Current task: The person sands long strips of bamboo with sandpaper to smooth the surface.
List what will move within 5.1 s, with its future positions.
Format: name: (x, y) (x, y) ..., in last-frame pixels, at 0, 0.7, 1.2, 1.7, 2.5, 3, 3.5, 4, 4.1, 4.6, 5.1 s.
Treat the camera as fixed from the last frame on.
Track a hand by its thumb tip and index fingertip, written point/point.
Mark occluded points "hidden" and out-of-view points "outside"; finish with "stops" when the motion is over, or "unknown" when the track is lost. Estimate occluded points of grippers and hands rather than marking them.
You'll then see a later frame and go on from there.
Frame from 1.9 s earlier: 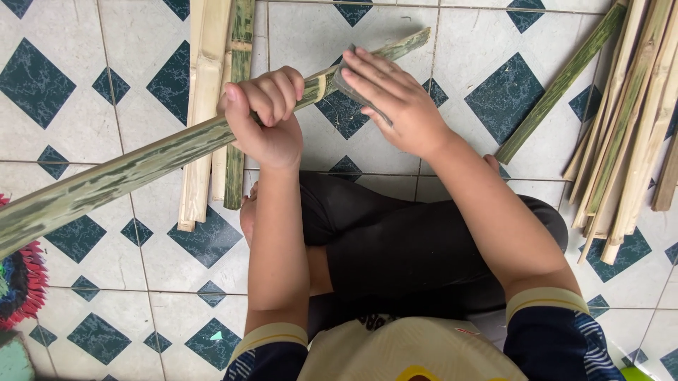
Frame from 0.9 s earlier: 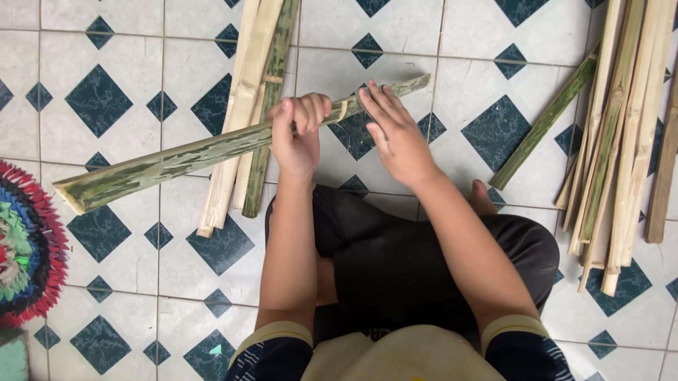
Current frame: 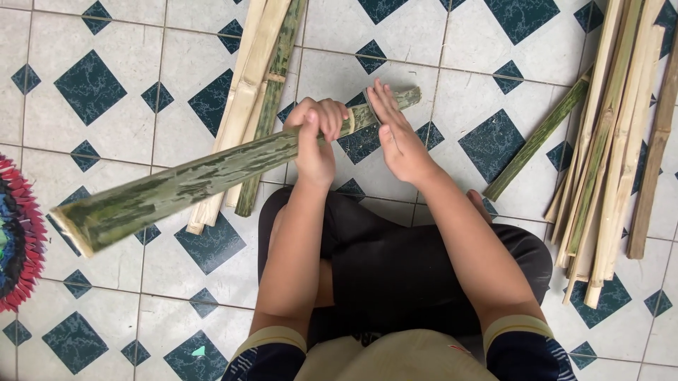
long green mottled bamboo strip: (235, 165) (218, 131) (211, 106) (192, 124) (195, 141) (201, 150) (193, 125) (177, 121) (176, 130) (184, 147) (190, 168)
gray sandpaper piece: (373, 105) (386, 100) (386, 92) (368, 98) (369, 90) (369, 85) (371, 94) (362, 100) stops
left hand: (309, 109)/(329, 134) (296, 90)/(311, 114) (291, 71)/(307, 94) (284, 86)/(307, 113) (276, 95)/(294, 126) (303, 108)/(310, 134) (306, 103)/(313, 131) (278, 94)/(282, 122) (282, 97)/(286, 128) (303, 130)/(290, 140) (308, 153)/(293, 153)
right hand: (389, 119)/(368, 85) (389, 110)/(383, 80) (384, 106)/(381, 72) (374, 117)/(362, 78) (372, 102)/(364, 63) (367, 107)/(368, 65) (360, 113)/(372, 68) (358, 116)/(358, 77) (358, 118)/(360, 78) (362, 114)/(356, 74) (364, 117)/(350, 77)

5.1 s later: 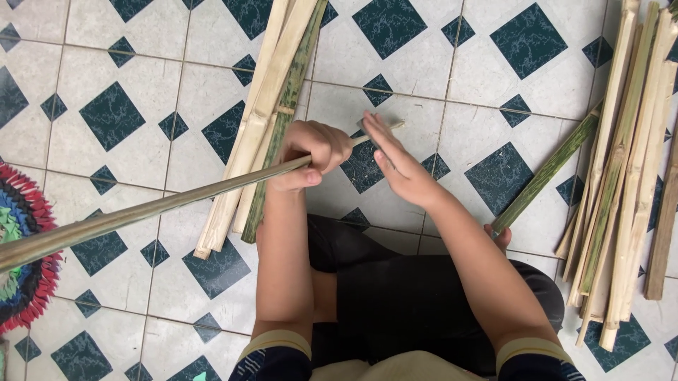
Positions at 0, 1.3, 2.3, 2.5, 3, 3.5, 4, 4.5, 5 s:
left hand: (320, 179)/(306, 179) (323, 185)/(305, 179) (323, 174)/(308, 176) (323, 174)/(308, 177) (320, 172)/(305, 175) (323, 175)/(307, 177) (325, 175)/(310, 177) (322, 176)/(305, 178) (310, 179)/(292, 178)

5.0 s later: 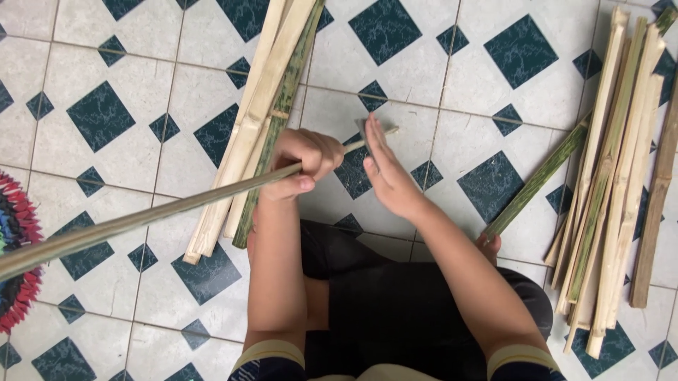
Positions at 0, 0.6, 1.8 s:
long green mottled bamboo strip: (201, 198) (221, 194) (275, 194)
gray sandpaper piece: (364, 134) (369, 129) (380, 125)
left hand: (313, 186)/(294, 184) (314, 190)/(296, 184) (370, 139)/(369, 142)
right hand: (366, 156)/(367, 117) (369, 149)/(372, 110) (384, 150)/(370, 122)

